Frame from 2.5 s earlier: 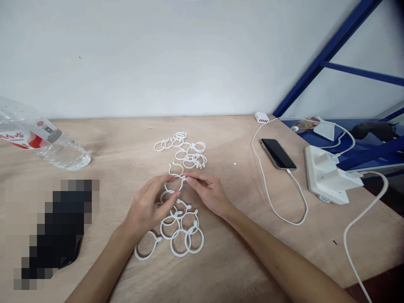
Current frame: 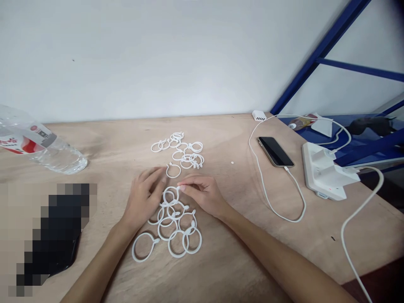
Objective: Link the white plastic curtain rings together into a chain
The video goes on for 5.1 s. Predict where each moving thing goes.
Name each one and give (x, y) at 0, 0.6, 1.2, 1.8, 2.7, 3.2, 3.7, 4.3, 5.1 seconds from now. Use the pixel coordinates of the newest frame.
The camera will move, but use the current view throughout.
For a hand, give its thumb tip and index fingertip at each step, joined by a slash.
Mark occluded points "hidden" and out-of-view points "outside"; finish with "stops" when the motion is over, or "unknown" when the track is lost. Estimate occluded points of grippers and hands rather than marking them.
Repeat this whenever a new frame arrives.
white plastic curtain ring: (174, 170) (167, 180) (164, 180) (168, 188) (169, 189) (169, 188) (168, 188) (169, 188) (179, 195)
left hand: (165, 179)/(169, 169) (170, 183)/(167, 185) (172, 186)/(166, 175) (172, 197)/(174, 179) (180, 197)/(174, 177) (177, 195)/(171, 175) (175, 196)/(169, 175) (176, 196)/(171, 178) (172, 188)/(182, 188)
right hand: (180, 186)/(176, 186) (182, 184)/(178, 186) (180, 188)/(173, 188) (179, 186)/(175, 179) (180, 185)/(178, 181) (180, 184)/(176, 180) (180, 184)/(174, 179) (180, 185)/(176, 182) (194, 175)/(191, 162)

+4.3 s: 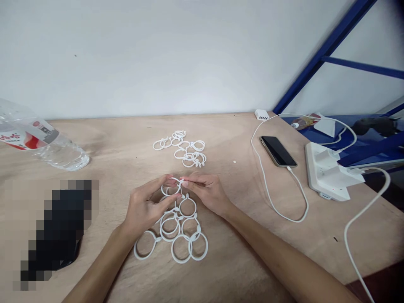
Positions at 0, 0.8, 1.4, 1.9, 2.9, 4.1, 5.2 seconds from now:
white plastic curtain ring: (171, 186) (181, 193) (181, 193) (181, 193) hidden hidden hidden
white plastic curtain ring: hidden (196, 157) (196, 163) (201, 164) (176, 178) (173, 183) (173, 186)
left hand: (178, 194)/(174, 176) (175, 187)/(184, 186) (176, 185)/(180, 177) (176, 184)/(180, 176) (174, 187)/(173, 169) (178, 194)/(175, 172) (179, 194)/(175, 176)
right hand: (183, 183)/(178, 180) (196, 173)/(193, 160) (201, 168)/(197, 165) (203, 169)/(199, 162) (184, 186)/(173, 184) (183, 181)/(180, 177) (183, 181)/(180, 181)

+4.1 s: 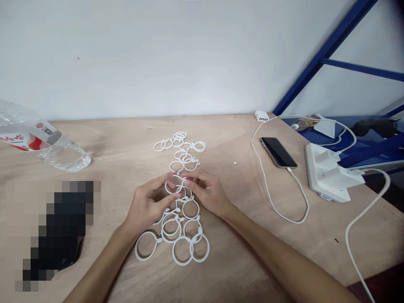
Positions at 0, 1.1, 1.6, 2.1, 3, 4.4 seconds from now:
white plastic curtain ring: (174, 184) (174, 187) (178, 192) (179, 193) (179, 193) hidden
white plastic curtain ring: (190, 165) (190, 165) (190, 165) (191, 171) (195, 172) (177, 184)
left hand: (179, 195)/(176, 173) (180, 195)/(176, 177) (180, 194)/(185, 183) (177, 186)/(186, 180) (177, 186)/(184, 177) (181, 194)/(175, 170)
right hand: (184, 182)/(181, 178) (184, 183)/(181, 182) (197, 174)/(188, 164) (196, 176)/(187, 170) (197, 176)/(188, 173) (187, 180)/(181, 176)

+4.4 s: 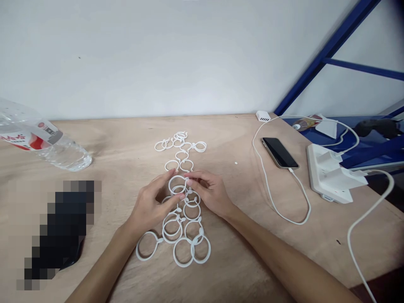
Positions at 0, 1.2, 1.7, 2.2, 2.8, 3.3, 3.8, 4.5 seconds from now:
white plastic curtain ring: (178, 184) (177, 190) (180, 193) hidden hidden hidden hidden hidden
white plastic curtain ring: (172, 166) (172, 166) (169, 172) (175, 182) (174, 184) (173, 186) (180, 192) hidden
white plastic curtain ring: (186, 166) (186, 166) (186, 166) (186, 166) (186, 166) (186, 166) (185, 166) (175, 185)
left hand: (182, 195)/(176, 170) (167, 180)/(173, 171) (165, 180)/(168, 176) (179, 188)/(172, 172) (181, 192)/(179, 177) (180, 192)/(178, 179) (167, 190)/(181, 180) (183, 194)/(182, 174)
right hand: (188, 181)/(182, 176) (186, 183)/(180, 183) (185, 183)/(181, 191) (188, 180)/(185, 178) (186, 179)/(180, 177) (185, 180)/(180, 182) (195, 179)/(182, 171) (187, 186)/(180, 191)

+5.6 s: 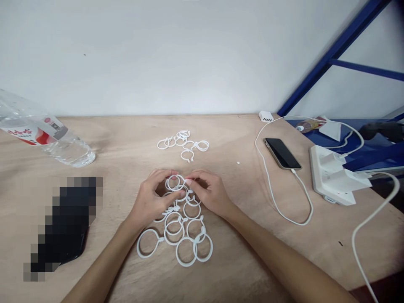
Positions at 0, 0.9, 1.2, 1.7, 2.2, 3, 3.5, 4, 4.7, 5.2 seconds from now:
white plastic curtain ring: (175, 183) (180, 192) hidden hidden hidden hidden hidden hidden hidden hidden
white plastic curtain ring: (187, 156) (187, 156) (187, 156) (185, 161) (176, 177) (175, 179) (177, 183) (163, 190) hidden hidden
white plastic curtain ring: (189, 146) (189, 146) (189, 146) (189, 146) (189, 146) (189, 146) (189, 146) (189, 146) (183, 165) (170, 183)
left hand: (184, 191)/(178, 174) (177, 179)/(180, 184) (178, 180)/(184, 181) (178, 181)/(183, 180) (182, 184)/(177, 167) (179, 185)/(178, 174) (181, 187)/(182, 172) (180, 183)/(180, 171) (178, 181)/(178, 169) (181, 188)/(181, 172)
right hand: (189, 180)/(184, 180) (193, 175)/(185, 167) (187, 173)/(185, 159) (188, 175)/(183, 166) (187, 179)/(182, 172) (185, 174)/(181, 179) (192, 169)/(184, 164) (194, 164)/(188, 151) (188, 172)/(180, 164) (192, 187)/(182, 179)

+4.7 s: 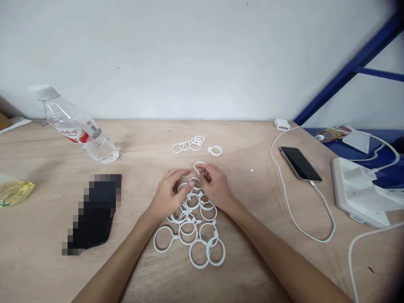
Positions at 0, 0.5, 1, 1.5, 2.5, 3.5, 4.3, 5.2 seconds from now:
white plastic curtain ring: (200, 167) (193, 183) (191, 181) (191, 186) hidden hidden hidden hidden
white plastic curtain ring: (217, 151) (217, 151) (217, 151) (217, 151) (213, 168) (216, 173) (205, 166) (186, 177)
white plastic curtain ring: (216, 152) (216, 152) (216, 152) (216, 152) (216, 152) (221, 160) (221, 164) (221, 164)
left hand: (193, 182)/(193, 172) (196, 189)/(196, 174) (195, 189)/(186, 167) (195, 189)/(196, 176) (192, 187)/(195, 189) (192, 187)/(194, 188) (189, 182)/(192, 176) (190, 184)/(184, 165)
right hand: (202, 175)/(194, 167) (207, 189)/(198, 181) (199, 183)/(195, 182) (200, 182)/(195, 180) (219, 166)/(214, 157) (217, 163)/(214, 164) (207, 169)/(203, 170) (194, 178)/(186, 184)

